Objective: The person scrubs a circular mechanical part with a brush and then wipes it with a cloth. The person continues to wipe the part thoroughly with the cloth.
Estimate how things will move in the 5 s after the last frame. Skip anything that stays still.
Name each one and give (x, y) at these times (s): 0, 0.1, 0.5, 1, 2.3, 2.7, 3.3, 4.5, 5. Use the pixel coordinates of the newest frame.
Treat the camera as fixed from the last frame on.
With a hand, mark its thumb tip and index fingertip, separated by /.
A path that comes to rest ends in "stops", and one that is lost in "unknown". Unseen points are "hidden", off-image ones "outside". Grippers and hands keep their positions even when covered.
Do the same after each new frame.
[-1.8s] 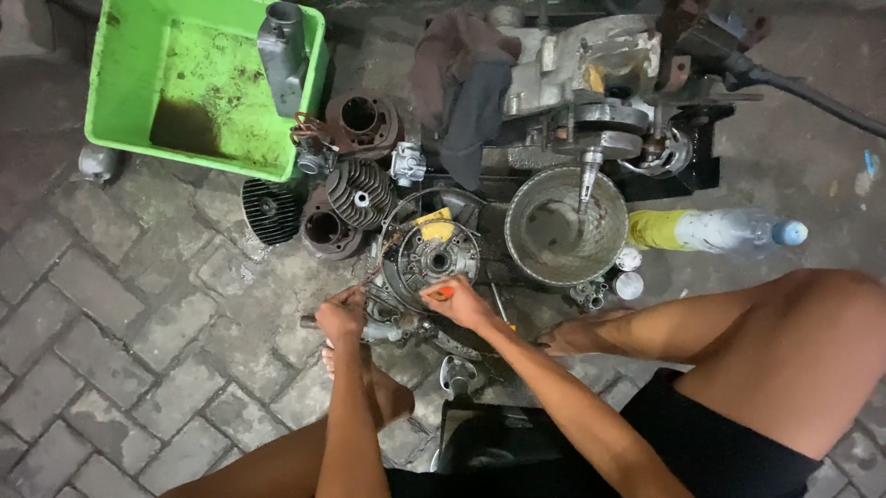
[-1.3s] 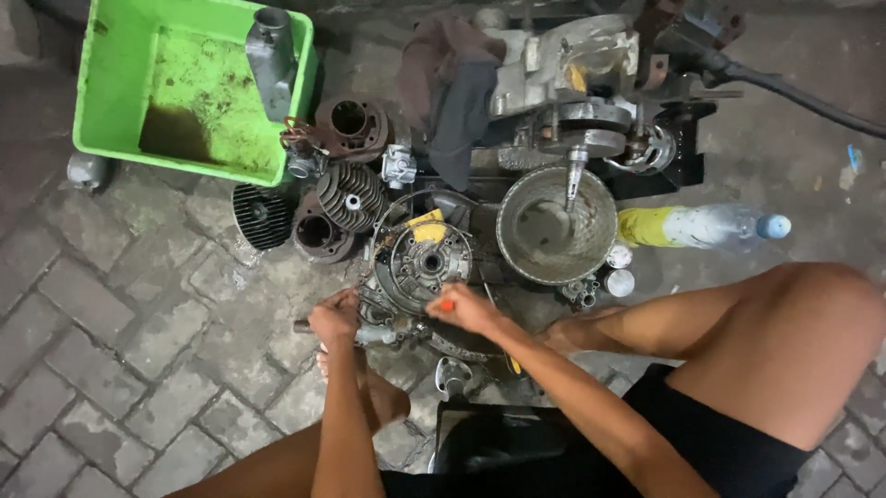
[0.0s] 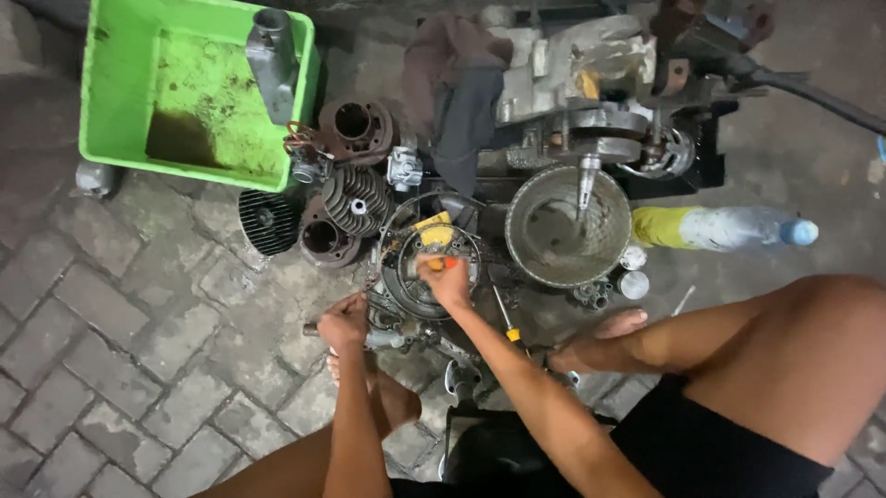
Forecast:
orange-handled brush: (438, 263) (431, 265) (450, 240) (445, 242) (459, 253) (470, 250) (462, 250) (476, 243) (485, 250)
right hand: (414, 268)/(426, 266) (405, 269)/(417, 267) (426, 240)/(432, 242) (424, 239)/(434, 241) (442, 253)/(445, 251) (456, 245)/(456, 238) (438, 248)/(444, 243) (460, 245)/(458, 233) (465, 247)/(466, 238)

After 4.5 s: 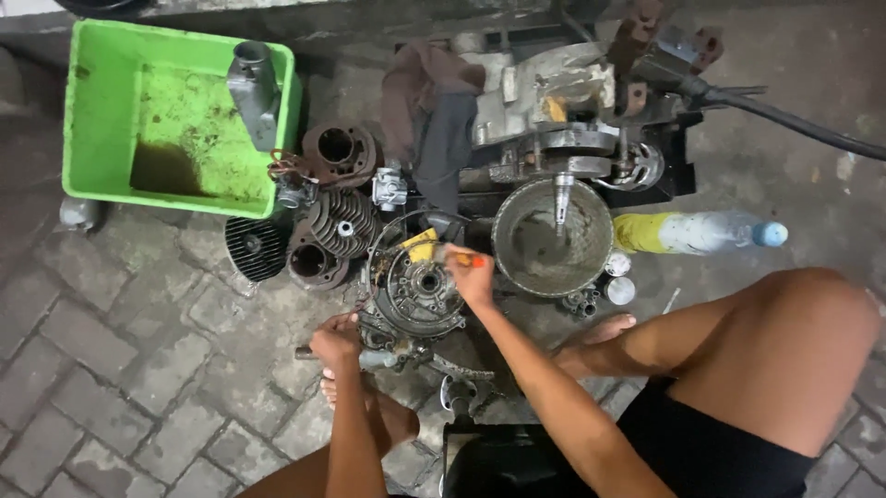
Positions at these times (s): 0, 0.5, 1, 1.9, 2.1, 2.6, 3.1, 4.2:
orange-handled brush: (461, 257) (470, 263) (478, 273) (458, 292) (466, 284) (472, 282) (473, 290) (465, 298)
right hand: (445, 260)/(443, 248) (451, 261)/(451, 252) (460, 272)/(458, 262) (444, 290)/(441, 281) (467, 276)/(462, 277) (451, 284)/(451, 274) (454, 283)/(459, 283) (445, 296)/(453, 299)

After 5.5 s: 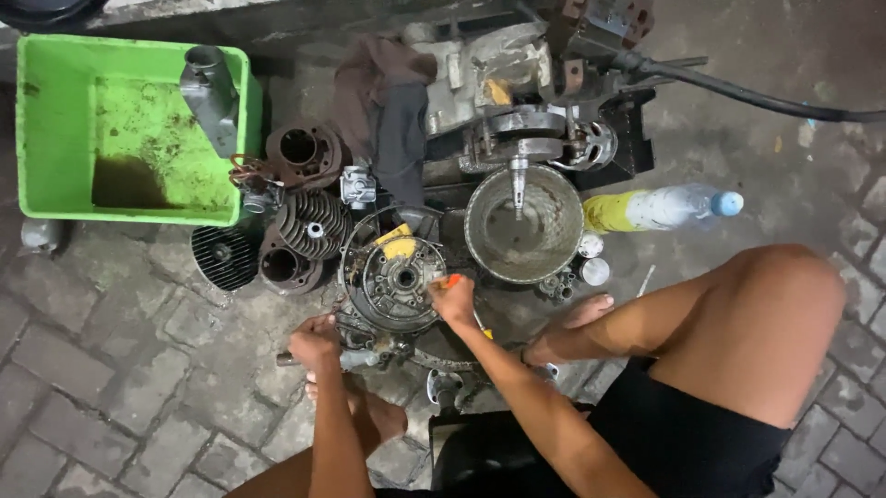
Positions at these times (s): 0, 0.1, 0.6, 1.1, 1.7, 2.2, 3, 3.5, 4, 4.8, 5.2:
orange-handled brush: (444, 282) (436, 283) (442, 287) (427, 288) (431, 294) (431, 294) (417, 288) (445, 278) (451, 274) (444, 277) (456, 264)
right hand: (427, 284)/(436, 291) (421, 295)/(433, 293) (418, 295)/(427, 296) (409, 292)/(407, 286) (414, 301)/(411, 296) (412, 301)/(420, 300) (401, 294)/(392, 283) (427, 288)/(440, 286) (426, 273)/(434, 269) (426, 282)/(431, 279) (436, 263)/(434, 256)

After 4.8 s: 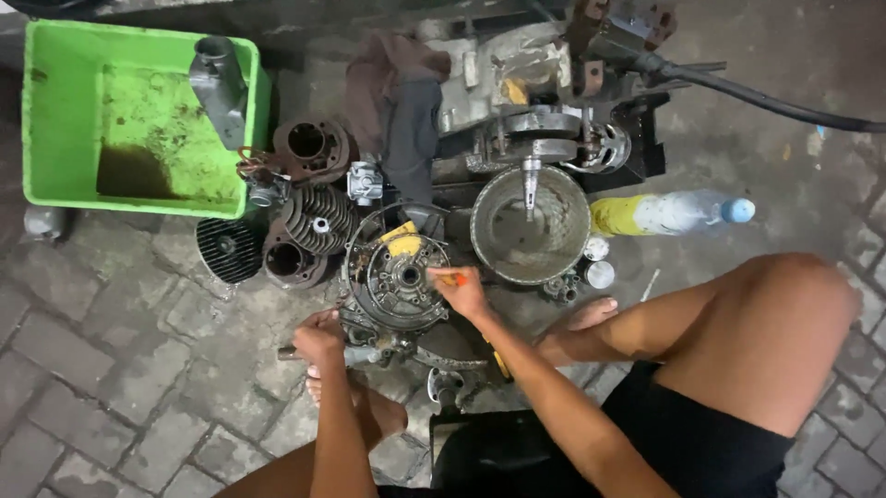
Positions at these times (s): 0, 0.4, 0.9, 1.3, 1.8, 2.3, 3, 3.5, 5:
orange-handled brush: (448, 278) (461, 264) (458, 262) (450, 257) (453, 258) (445, 256) (451, 251) (456, 266) (405, 246)
right hand: (430, 282)/(435, 279) (441, 263)/(439, 256) (440, 257)/(438, 249) (432, 257)/(430, 248) (435, 256)/(433, 248) (432, 259)/(432, 251) (435, 255)/(437, 253) (437, 275)/(443, 269) (382, 254)/(396, 249)

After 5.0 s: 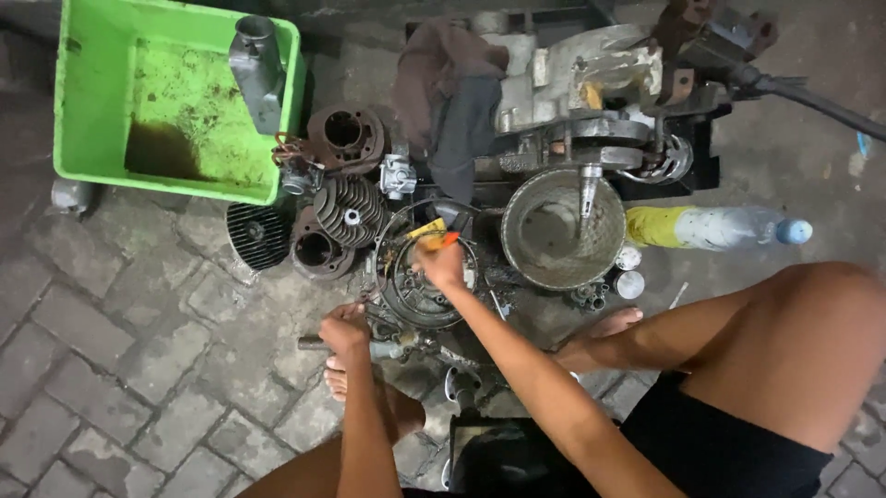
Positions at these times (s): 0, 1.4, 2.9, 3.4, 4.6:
orange-handled brush: (433, 243) (421, 251) (417, 255) (415, 264) (442, 253)
right hand: (410, 251)/(423, 246) (400, 259)/(411, 257) (401, 258)/(408, 264) (398, 271)/(408, 278) (422, 254)/(423, 253)

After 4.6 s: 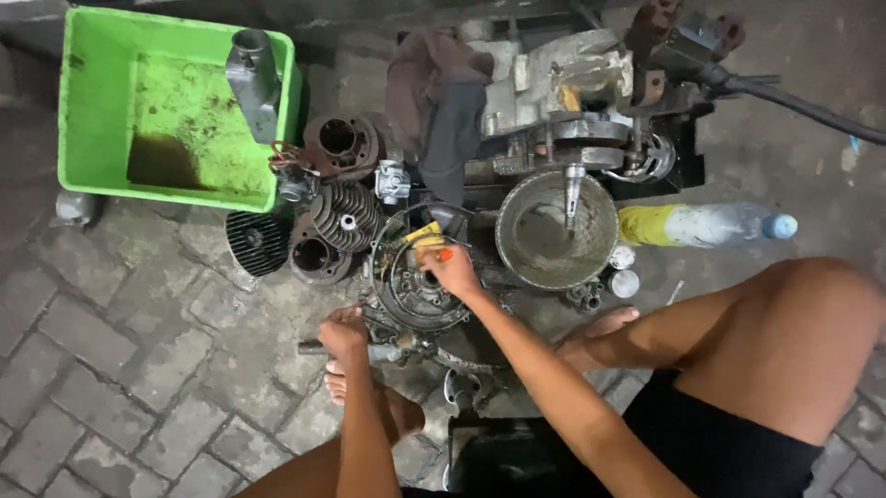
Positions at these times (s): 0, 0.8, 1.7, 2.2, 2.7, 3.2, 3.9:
orange-handled brush: (436, 256) (475, 290) (480, 294) (490, 294) (527, 273) (551, 273) (542, 280)
brown and dark gray cloth: (438, 108) (438, 108) (438, 108) (438, 108) (438, 108) (438, 108) (448, 126)
left hand: (357, 310)/(354, 311) (355, 309)/(352, 310) (368, 305)/(358, 300) (441, 285)/(442, 273) (521, 274)/(521, 271) (498, 232)/(449, 227) (460, 207)/(446, 175)
right hand: (417, 258)/(418, 257) (462, 289)/(459, 285) (483, 302)/(481, 287) (492, 296)/(493, 285) (543, 286)/(546, 276) (545, 280)/(552, 273) (437, 171)/(447, 169)

